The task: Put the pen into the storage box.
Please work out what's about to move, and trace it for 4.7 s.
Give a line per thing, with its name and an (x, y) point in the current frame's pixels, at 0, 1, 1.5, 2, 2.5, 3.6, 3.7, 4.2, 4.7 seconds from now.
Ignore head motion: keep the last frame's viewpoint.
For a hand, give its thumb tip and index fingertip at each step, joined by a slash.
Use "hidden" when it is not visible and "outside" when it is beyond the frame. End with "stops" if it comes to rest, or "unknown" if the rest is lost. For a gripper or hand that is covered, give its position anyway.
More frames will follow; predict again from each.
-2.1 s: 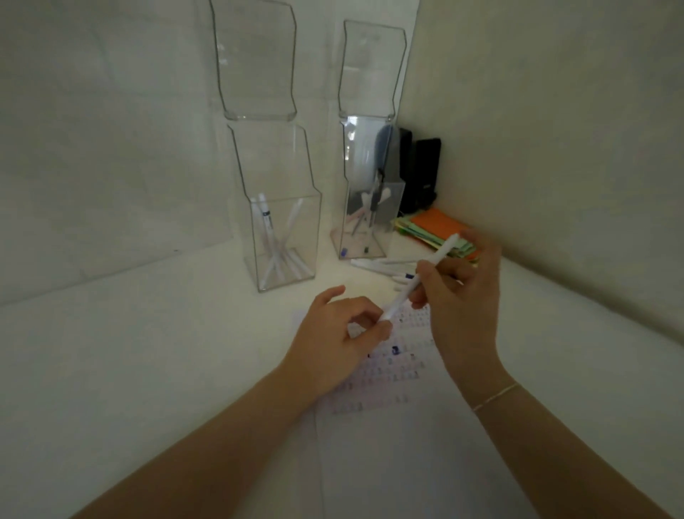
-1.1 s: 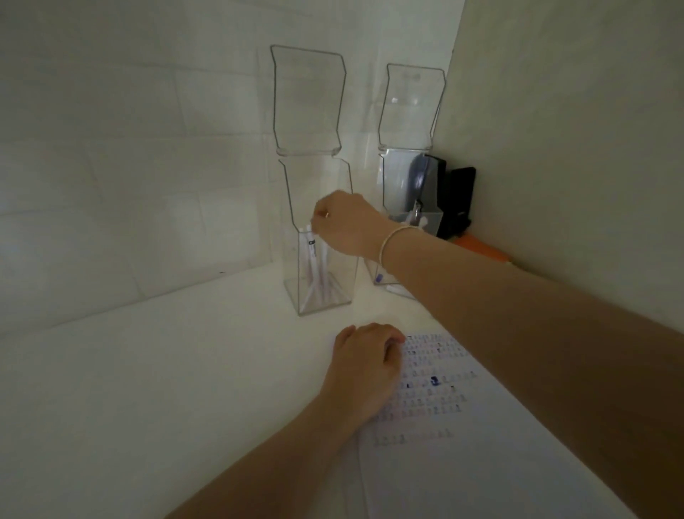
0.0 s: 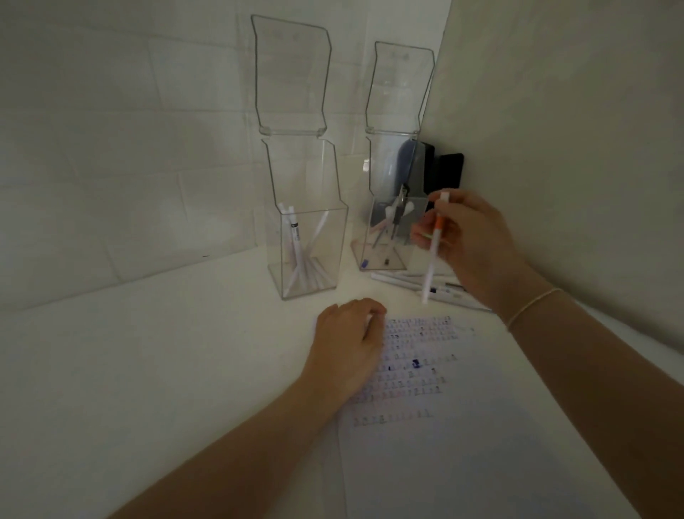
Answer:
white pen with orange grip: (435, 246) (444, 275) (440, 273) (520, 274) (488, 365) (482, 363) (481, 365) (501, 357) (476, 360)
left hand: (379, 314)/(388, 310) (391, 290)/(393, 289) (409, 303)/(400, 307) (395, 312)/(375, 311) (411, 356)/(378, 359) (411, 359)/(380, 359) (411, 360)/(382, 355) (413, 341)/(431, 306) (423, 356)/(438, 317)
right hand: (436, 204)/(427, 201) (419, 252)/(435, 265) (403, 255)/(400, 282) (480, 253)/(478, 253) (447, 361)/(459, 388) (443, 361)/(454, 384) (442, 362)/(452, 385) (476, 325)/(469, 337) (457, 331)/(456, 350)

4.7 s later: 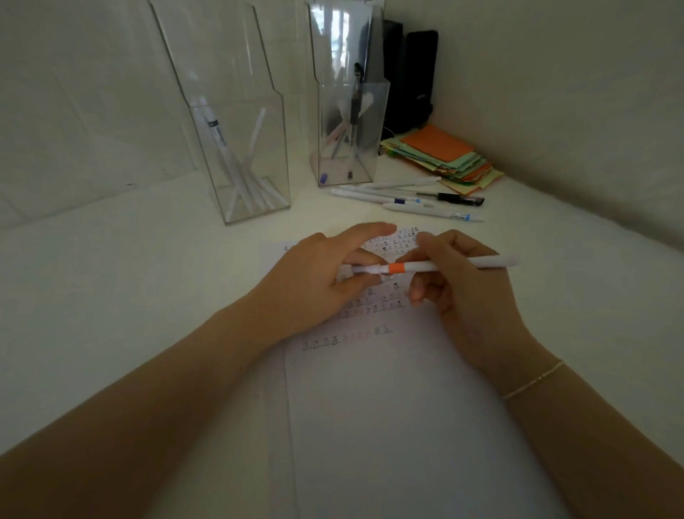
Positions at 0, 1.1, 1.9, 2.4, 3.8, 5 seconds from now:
white pen with orange grip: (438, 265) outside hidden hidden hidden hidden
white retractable pen with light blue clip: (431, 213) (431, 213) (431, 213) (431, 213) (419, 192) (452, 225)
left hand: (381, 268)/(397, 224) (590, 285)/(574, 269) outside/(681, 352) (375, 251)/(383, 251) (385, 218)/(400, 241) (354, 260)/(366, 251)
right hand: (419, 236)/(417, 258) outside outside (450, 220)/(437, 197) (369, 176)/(399, 201) (447, 133)/(417, 206)

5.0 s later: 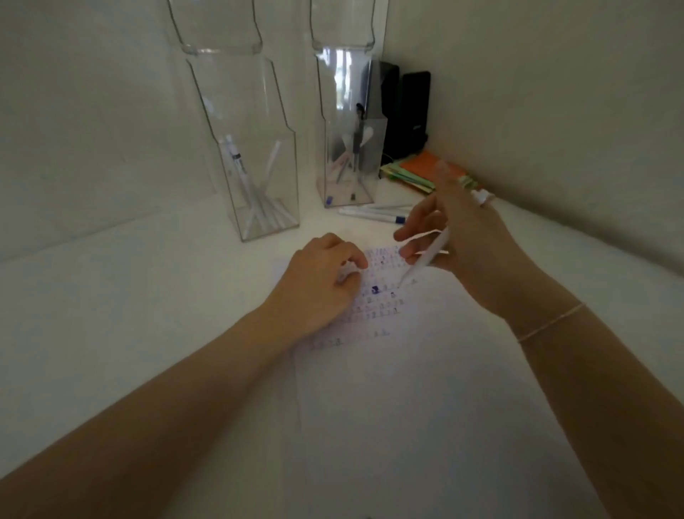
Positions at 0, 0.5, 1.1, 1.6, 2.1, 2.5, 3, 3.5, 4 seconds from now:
white retractable pen with light blue clip: (441, 240) (471, 259) (457, 262) (454, 265) (473, 272) (441, 277) (437, 254) (406, 103) (264, 176)
left hand: (356, 271)/(367, 263) (355, 279)/(356, 272) (354, 279)/(354, 269) (355, 278)/(355, 269) (360, 271)/(360, 269) (405, 285)/(404, 275) (402, 274)/(401, 280) (326, 226)/(333, 231) (320, 246)/(325, 248)
right hand: (433, 163)/(409, 224) (396, 259)/(405, 282) (398, 286)/(409, 304) (395, 287)/(404, 308) (412, 251)/(418, 270) (398, 255)/(413, 265) (433, 238)/(474, 222) (408, 74)/(457, 21) (239, 106)/(241, 124)

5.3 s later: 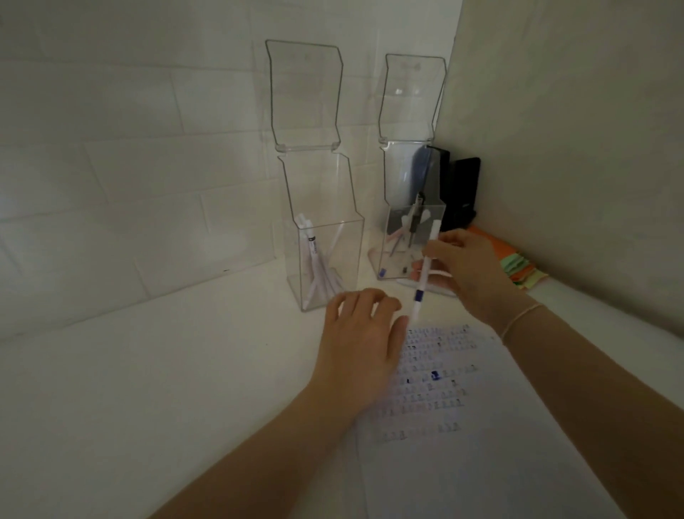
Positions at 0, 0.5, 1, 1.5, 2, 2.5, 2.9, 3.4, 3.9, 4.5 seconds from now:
white pen with dark blue grip: (425, 272) (472, 312) (518, 345) (517, 373) (515, 375) (512, 377) (537, 372) (517, 374) (514, 370) (488, 371)
left hand: (401, 318)/(396, 313) (443, 326)/(460, 332) (417, 337)/(410, 338) (421, 359)/(420, 367) (416, 360)/(422, 368) (416, 358)/(421, 364) (429, 350)/(433, 333) (440, 364)/(431, 359) (444, 363)/(441, 360) (453, 340)/(446, 372)
right hand: (423, 246)/(426, 244) (414, 302)/(448, 323) (494, 309)/(475, 333) (466, 372)/(482, 398) (466, 376)/(482, 399) (464, 378)/(479, 404) (472, 356)/(488, 381) (486, 344)/(488, 361) (508, 336)/(500, 359) (497, 339)/(477, 370)

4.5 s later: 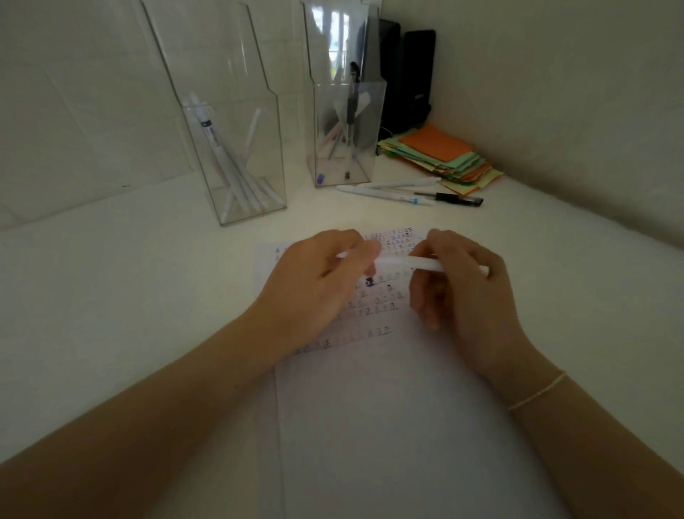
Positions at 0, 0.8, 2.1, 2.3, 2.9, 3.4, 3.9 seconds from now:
white pen with dark blue grip: (417, 263) outside hidden hidden hidden hidden hidden
white retractable pen with light blue clip: (386, 196) (386, 196) (386, 196) (386, 196) (372, 173) (436, 175) (341, 168)
left hand: (380, 234)/(375, 272) (535, 245)/(521, 273) (412, 265)/(420, 264) (366, 272)/(371, 275) (365, 263)/(370, 264) (387, 214)/(393, 233) (389, 207)/(368, 170)
right hand: (432, 231)/(408, 267) outside (537, 210)/(508, 181) (418, 211)/(405, 192) (379, 185)/(390, 174) (380, 169)/(400, 191) (352, 139)/(352, 208)

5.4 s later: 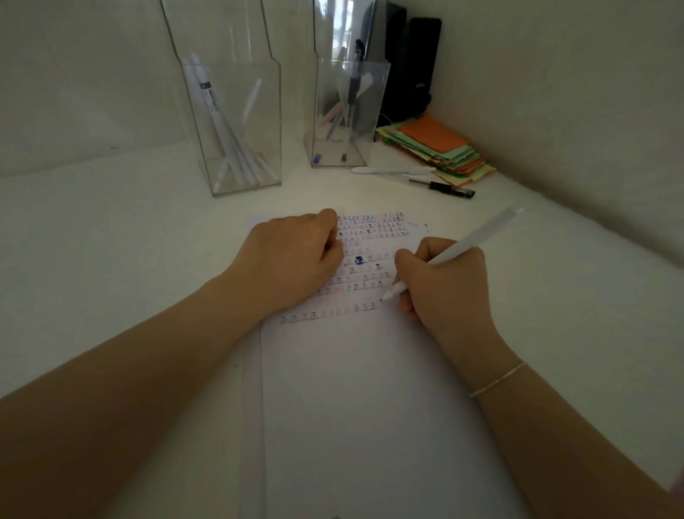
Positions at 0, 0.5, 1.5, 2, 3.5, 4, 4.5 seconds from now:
white retractable pen with light blue clip: (453, 254) (451, 249) (445, 234) (455, 98) hidden hidden hidden
clear pen with black grip and cap: (433, 185) (433, 185) (433, 185) (433, 185) (408, 179) (410, 143) (461, 156)
left hand: (340, 234)/(326, 239) (341, 234)/(327, 239) (407, 259)/(391, 271) (350, 187)/(343, 203) (313, 209)/(309, 198) (382, 188)/(388, 200) (403, 200)/(393, 197)
right hand: (401, 258)/(406, 281) (403, 258)/(413, 281) (452, 205)/(491, 181) (438, 79)/(505, 17) (412, 179)/(412, 178) (378, 158)/(398, 157) (409, 159)/(412, 162)

